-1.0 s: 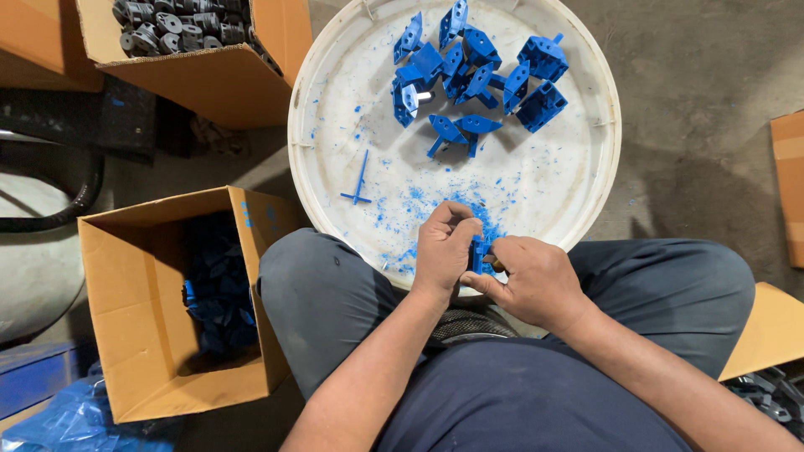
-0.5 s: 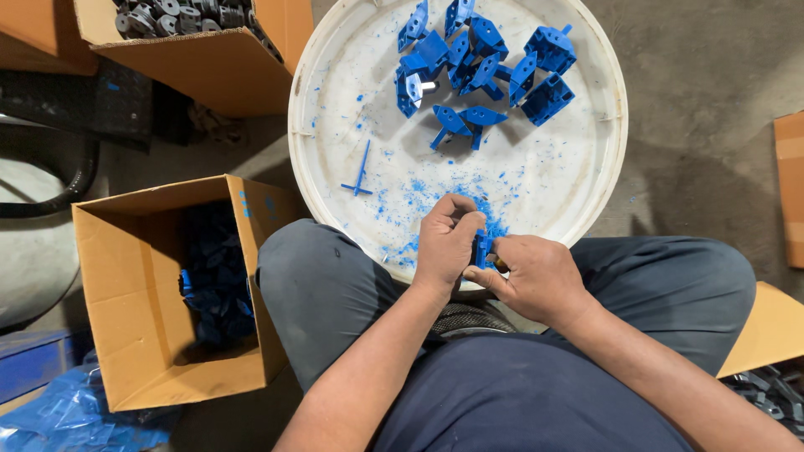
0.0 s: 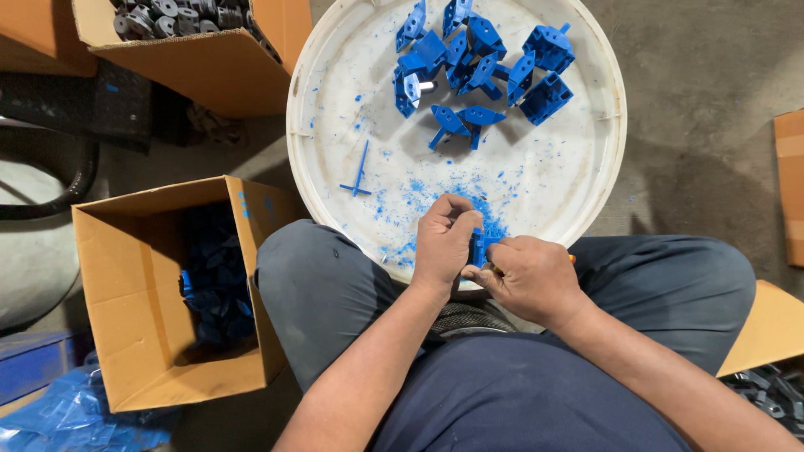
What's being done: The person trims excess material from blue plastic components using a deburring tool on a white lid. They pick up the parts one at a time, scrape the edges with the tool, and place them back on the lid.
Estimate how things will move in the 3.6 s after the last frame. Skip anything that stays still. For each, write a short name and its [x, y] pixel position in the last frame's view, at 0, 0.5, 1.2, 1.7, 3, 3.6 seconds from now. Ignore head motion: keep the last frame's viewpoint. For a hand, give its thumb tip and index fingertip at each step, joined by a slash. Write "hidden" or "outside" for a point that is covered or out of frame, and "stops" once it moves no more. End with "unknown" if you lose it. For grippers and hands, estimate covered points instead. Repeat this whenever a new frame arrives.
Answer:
blue plastic component: [479, 247] [483, 232] [483, 239] [483, 241] [468, 221] [477, 213]
yellow-handled deburring tool: [505, 265] [520, 230] [512, 230] [509, 233] [508, 238] [503, 236]
left hand: [478, 216]/[474, 214] [467, 197]/[480, 220] [470, 202]/[480, 223] [472, 201]/[478, 227] [459, 198]/[465, 210] [475, 221]/[471, 223]
right hand: [465, 273]/[504, 272] [496, 235]/[506, 229] [475, 268]/[510, 232] [473, 272]/[509, 235] [478, 247]/[507, 250] [473, 247]/[501, 249]

